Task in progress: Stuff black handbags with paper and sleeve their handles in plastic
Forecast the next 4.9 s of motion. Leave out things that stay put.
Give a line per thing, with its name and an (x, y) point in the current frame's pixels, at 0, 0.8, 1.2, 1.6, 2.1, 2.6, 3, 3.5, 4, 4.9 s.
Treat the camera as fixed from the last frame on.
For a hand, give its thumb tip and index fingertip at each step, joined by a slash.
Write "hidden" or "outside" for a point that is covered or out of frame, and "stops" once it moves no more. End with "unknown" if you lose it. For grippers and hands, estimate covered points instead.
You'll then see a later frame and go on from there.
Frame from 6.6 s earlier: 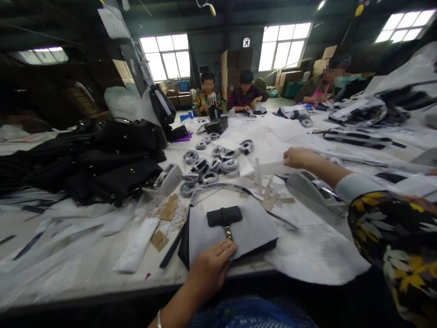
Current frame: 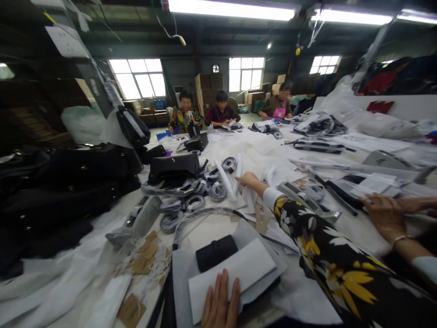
black handbag with white wrapping: hidden (227, 274) (228, 278) (226, 277) (225, 271) (225, 278) (222, 280) (215, 271) (211, 271) (208, 274)
white rectangular foam pad: hidden (234, 272) (232, 273) (231, 276) (231, 276) (231, 276) (223, 278) (214, 264) (211, 262) (208, 262)
right hand: (236, 177)/(240, 178) outside (264, 295)/(254, 294) (273, 289)/(255, 283) (271, 283)/(254, 277) (281, 322)/(279, 316) outside/(271, 319) (282, 264)/(277, 257) (286, 235)/(284, 238) outside/(252, 280)

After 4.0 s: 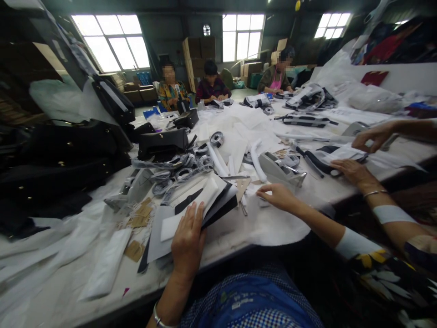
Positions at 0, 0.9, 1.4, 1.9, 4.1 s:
black handbag with white wrapping: (193, 217) (190, 219) (188, 213) (190, 213) (200, 224)
white rectangular foam pad: (193, 211) (191, 211) (189, 207) (189, 206) (203, 225)
clear tape strip: hidden (232, 275) (235, 259) stops
left hand: (198, 227)/(202, 205) (196, 225)/(197, 202) (194, 225)/(193, 202) (194, 223)/(191, 202) (207, 241)/(215, 227)
right hand: (258, 192)/(257, 195) (229, 256)/(229, 226) (220, 214)/(215, 214) (213, 202)/(205, 198) (201, 192)/(207, 189)

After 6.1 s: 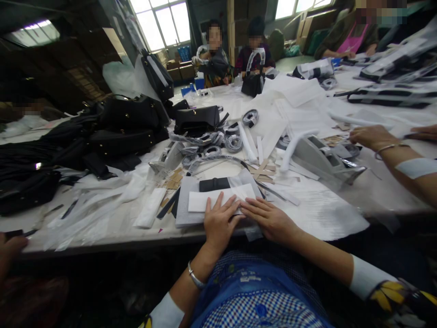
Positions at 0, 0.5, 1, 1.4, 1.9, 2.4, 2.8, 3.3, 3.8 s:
clear tape strip: (253, 233) (253, 233) (253, 233) (253, 233) (253, 233) (251, 242) (252, 240) (239, 199) (241, 198)
left hand: (243, 214)/(241, 202) (238, 212)/(242, 201) (239, 211)/(243, 203) (238, 211)/(243, 202) (239, 212)/(244, 202) (238, 211)/(244, 202) (238, 211)/(244, 201) (238, 209)/(241, 204) (235, 209)/(242, 201)
right hand: (263, 222)/(241, 210) (252, 210)/(242, 205) (238, 194)/(233, 188) (231, 188)/(232, 184) (260, 236)/(251, 219) (260, 242)/(247, 239) (259, 239)/(248, 240) (240, 195)/(240, 196) (240, 195)/(242, 192)

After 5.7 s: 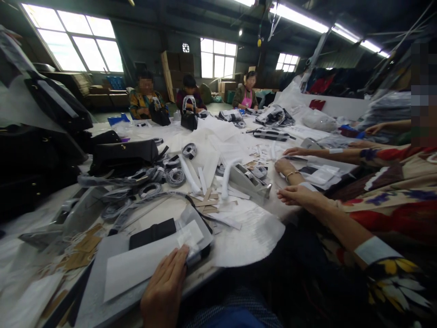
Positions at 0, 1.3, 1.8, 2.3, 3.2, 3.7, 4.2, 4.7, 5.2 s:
black handbag with white wrapping: (154, 262) (149, 257) (148, 257) (152, 257) (154, 257) (153, 257) (157, 255) (148, 250) (155, 218)
white rectangular foam pad: (156, 261) (158, 256) (157, 255) (159, 256) (160, 253) (156, 254) (162, 252) (152, 244) (154, 210)
left hand: (180, 264)/(187, 246) (178, 265)/(185, 249) (177, 265)/(184, 250) (180, 266)/(187, 251) (181, 264)/(189, 251) (148, 288)/(160, 259) (130, 298)/(150, 269) (135, 295)/(138, 268) (135, 257)/(133, 238)
right hand: (275, 190)/(279, 196) (191, 248)/(197, 246) (187, 243)/(191, 238) (182, 241)/(184, 224) (178, 221)/(170, 215) (188, 244)/(179, 240) (182, 287)/(189, 291) (149, 300)/(148, 279) (218, 228)/(212, 225)

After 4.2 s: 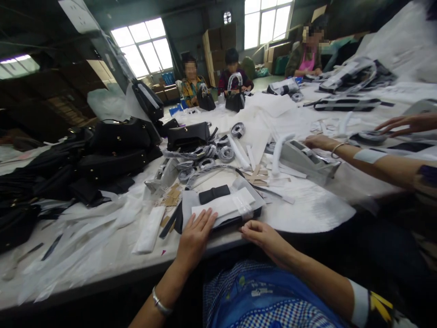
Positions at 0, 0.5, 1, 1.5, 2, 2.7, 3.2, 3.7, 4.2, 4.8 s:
black handbag with white wrapping: (220, 206) (215, 200) (219, 178) (222, 181) (222, 180) (219, 180) (220, 179) (221, 180) (220, 181) (226, 172)
white rectangular foam pad: (223, 205) (217, 197) (219, 172) (223, 173) (223, 174) (221, 176) (222, 174) (222, 175) (221, 175) (226, 166)
clear tape strip: hidden hidden hidden hidden hidden (257, 252) (264, 234) (258, 254) hidden hidden
left hand: (205, 227)/(216, 214) (208, 227)/(211, 209) (207, 202)/(208, 187) (212, 200)/(216, 183) (212, 202)/(216, 184) (211, 202)/(215, 184) (211, 202)/(215, 184) (211, 202)/(215, 185) (211, 202)/(215, 185) (214, 195)/(221, 181)
right hand: (242, 229)/(247, 234) (221, 228)/(218, 217) (272, 194)/(266, 192) (271, 221)/(269, 208) (272, 195)/(271, 199) (253, 228)/(248, 223) (253, 190)/(249, 179) (256, 238)/(250, 227) (230, 230)/(226, 229) (227, 232)/(217, 221)

